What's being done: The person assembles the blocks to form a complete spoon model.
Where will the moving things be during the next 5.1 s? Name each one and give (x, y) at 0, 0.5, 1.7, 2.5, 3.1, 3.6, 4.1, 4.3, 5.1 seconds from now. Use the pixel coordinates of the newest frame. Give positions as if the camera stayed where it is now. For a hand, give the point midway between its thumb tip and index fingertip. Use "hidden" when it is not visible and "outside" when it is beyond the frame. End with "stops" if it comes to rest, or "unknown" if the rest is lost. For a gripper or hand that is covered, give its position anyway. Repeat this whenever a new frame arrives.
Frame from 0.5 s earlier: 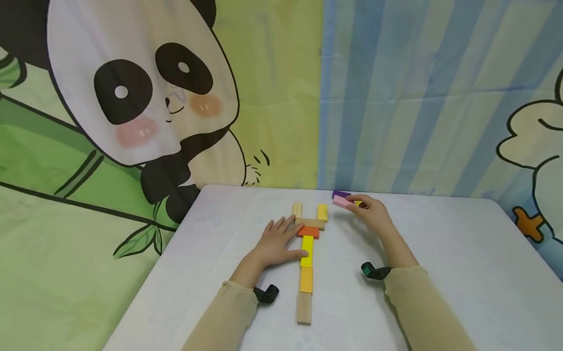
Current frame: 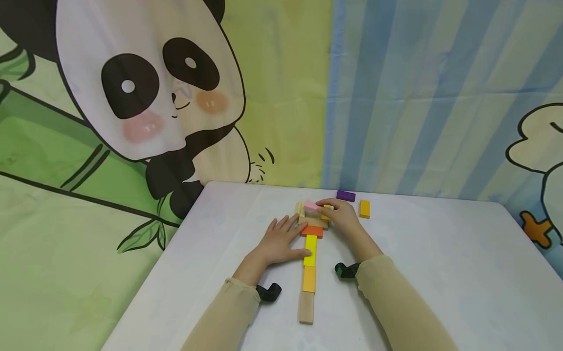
short yellow-orange wooden block: (364, 209) (364, 209) (364, 209) (363, 209) (361, 210) (357, 210) (334, 200) (323, 202) (314, 206)
right hand: (314, 207) (315, 212) (325, 208) (361, 210) (363, 212) (360, 210) (338, 203) (326, 203) (317, 207)

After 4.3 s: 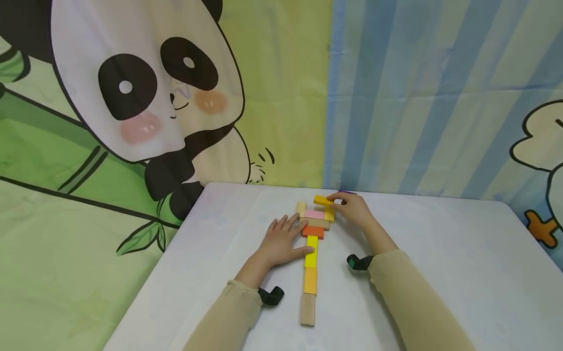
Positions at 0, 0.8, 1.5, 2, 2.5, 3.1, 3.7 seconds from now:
purple wooden block: (347, 195) (347, 195) (347, 195) (347, 195) (346, 196) (324, 194) (315, 199)
right hand: (327, 203) (318, 208) (319, 208) (346, 194) (351, 196) (330, 195) (321, 199)

